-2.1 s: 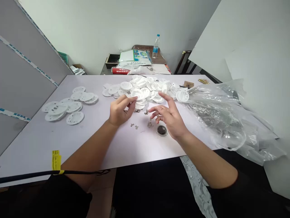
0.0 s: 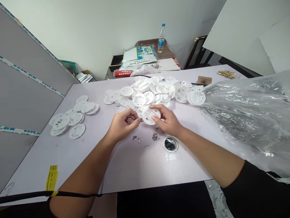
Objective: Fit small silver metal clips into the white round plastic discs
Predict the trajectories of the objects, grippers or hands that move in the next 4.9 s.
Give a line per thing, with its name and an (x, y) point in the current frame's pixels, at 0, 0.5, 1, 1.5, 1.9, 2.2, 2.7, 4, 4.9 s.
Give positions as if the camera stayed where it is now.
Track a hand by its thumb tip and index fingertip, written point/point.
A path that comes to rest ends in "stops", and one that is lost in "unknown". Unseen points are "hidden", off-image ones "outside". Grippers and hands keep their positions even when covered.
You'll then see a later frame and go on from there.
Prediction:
white round plastic disc: (151, 116) (150, 116) (157, 106) (157, 112) (154, 115) (148, 116) (147, 116) (149, 122) (150, 125)
thin metal hand tool: (130, 119) (130, 116) hidden hidden hidden hidden hidden hidden (137, 122)
left hand: (140, 120)/(136, 122) (138, 115)/(139, 112) (140, 117)/(140, 117) (142, 117)/(140, 118) (142, 116)/(139, 118) (143, 117)/(140, 118) (141, 117)/(139, 118) (144, 118)/(139, 120) (143, 121)/(142, 116)
right hand: (153, 118)/(149, 109) (152, 118)/(149, 107) (154, 110)/(160, 103) (152, 115)/(155, 107) (153, 119)/(151, 109) (151, 119)/(148, 116) (150, 119)/(148, 118) (150, 118)/(147, 119) (145, 135)/(144, 119)

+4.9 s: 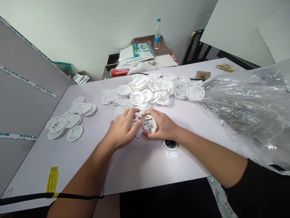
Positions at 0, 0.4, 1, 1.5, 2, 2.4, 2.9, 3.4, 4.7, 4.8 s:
thin metal hand tool: (135, 121) (141, 121) (141, 124) (143, 124) (144, 122) (144, 122) (145, 123) (146, 123) stops
left hand: (141, 120)/(141, 114) (135, 122)/(137, 125) (136, 123)/(137, 127) (138, 123)/(144, 124) (136, 123)/(146, 122) (135, 123)/(147, 123) (134, 125)/(146, 124) (132, 127)/(143, 127) (133, 128)/(144, 128) (132, 128)/(145, 128)
right hand: (144, 134)/(142, 117) (146, 134)/(144, 120) (148, 134)/(146, 122) (149, 133)/(147, 123) (149, 133)/(147, 122) (149, 133)/(148, 122) (149, 133)/(147, 123) (149, 133)/(148, 124) stops

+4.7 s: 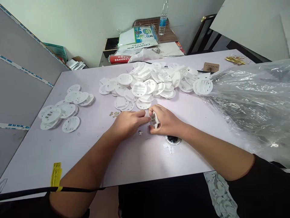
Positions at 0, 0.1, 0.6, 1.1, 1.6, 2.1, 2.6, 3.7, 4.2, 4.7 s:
white round plastic disc: (155, 120) (154, 120) (155, 119) (159, 112) (150, 105) (149, 108) (149, 107) (151, 106) stops
thin metal hand tool: (149, 119) (149, 119) (150, 119) (142, 115) (132, 108) (124, 108) (126, 113) hidden hidden hidden
left hand: (133, 121)/(146, 122) (133, 121)/(146, 122) (135, 122)/(148, 122) (145, 118)/(151, 112) (144, 112)/(141, 113) (146, 117)/(137, 116) (143, 113)/(138, 112) (120, 116)/(123, 119) (128, 113)/(130, 116) (128, 114)/(130, 115)
right hand: (151, 127)/(152, 117) (151, 127)/(152, 117) (151, 127)/(151, 117) (148, 123)/(153, 108) (152, 109)/(148, 107) (148, 114)/(149, 113) (155, 106)/(147, 114) (151, 112)/(150, 102) stops

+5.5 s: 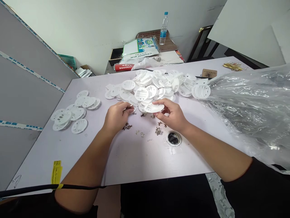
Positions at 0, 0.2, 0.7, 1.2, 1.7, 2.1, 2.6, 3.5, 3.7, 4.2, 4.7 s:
white round plastic disc: (154, 108) (153, 111) (149, 117) (149, 117) (151, 114) (151, 115) (149, 117) (151, 116) (152, 116) (153, 121) (152, 120)
thin metal hand tool: (128, 108) (126, 105) (132, 107) (138, 112) (137, 112) (138, 111) (139, 112) (136, 110) (136, 110) (138, 113) (139, 112)
left hand: (131, 109)/(132, 111) (133, 106)/(133, 108) (144, 109)/(140, 111) (144, 114)/(143, 116) (144, 113)/(142, 116) (143, 115)/(141, 117) (143, 117)/(141, 120) (145, 115)/(140, 115) (144, 117)/(140, 116) (146, 122)/(141, 121) (149, 122)/(141, 120)
right hand: (153, 114)/(153, 105) (153, 118)/(151, 107) (152, 124)/(147, 114) (152, 124)/(148, 114) (153, 121)/(150, 111) (154, 121)/(149, 112) (154, 122)/(149, 117) (155, 124)/(152, 113) (155, 126)/(153, 113) (154, 131)/(154, 119) (153, 129)/(154, 119)

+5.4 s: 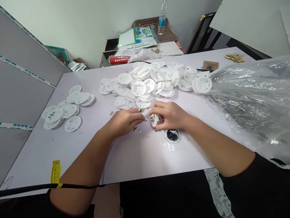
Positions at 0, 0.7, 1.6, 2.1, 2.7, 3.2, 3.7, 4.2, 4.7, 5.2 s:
white round plastic disc: (154, 120) (154, 120) (153, 121) (154, 121) (150, 108) (145, 117) (146, 116) (127, 110) (110, 105) (95, 101)
thin metal hand tool: (144, 120) (147, 122) (149, 121) (151, 120) (135, 114) (132, 113) (129, 114) (89, 95) (106, 100) (111, 103)
left hand: (140, 119)/(143, 121) (144, 120)/(147, 123) (134, 123)/(143, 124) (137, 123)/(144, 124) (146, 116)/(146, 107) (141, 113)/(137, 116) (144, 115)/(134, 119) (98, 94)/(94, 97) (115, 98)/(113, 97) (139, 110)/(141, 107)
right hand: (158, 123)/(151, 117) (157, 124)/(157, 121) (155, 126)/(156, 123) (155, 126)/(157, 123) (150, 109)/(151, 108) (148, 113)/(156, 123) (146, 116)/(162, 119) (163, 96)/(163, 93) (164, 99)/(164, 95) (169, 98)/(168, 96)

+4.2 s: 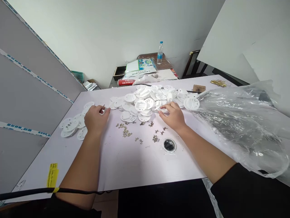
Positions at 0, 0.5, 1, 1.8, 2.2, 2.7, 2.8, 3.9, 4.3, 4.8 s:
white round plastic disc: (133, 122) (120, 117) (109, 114) stops
white round plastic disc: (164, 110) (163, 109) (165, 111) (159, 107) (161, 108) (160, 109) (160, 109) (155, 114) (154, 116) (151, 117)
white round plastic disc: (144, 117) (144, 117) (145, 119) (140, 118) (126, 114) (116, 113) stops
thin metal hand tool: (102, 110) (115, 114) (119, 116) (127, 121) (114, 115) (106, 113) (108, 112) (138, 123) (134, 122) (134, 120)
left hand: (109, 109)/(106, 111) (122, 112)/(121, 111) (141, 123)/(143, 120) (133, 120)/(134, 120) (121, 111)/(120, 115) (111, 112)/(111, 115) (113, 113)/(113, 114) (139, 123)/(140, 124) (141, 122)/(138, 123) (139, 120)/(140, 120)
right hand: (160, 111)/(161, 109) (162, 114)/(162, 111) (166, 113)/(165, 112) (166, 107)/(163, 105) (166, 107)/(164, 107) (165, 108)/(163, 108) (165, 108)/(163, 108) (160, 111)/(158, 111) (158, 113)/(155, 113) (155, 116)/(153, 115)

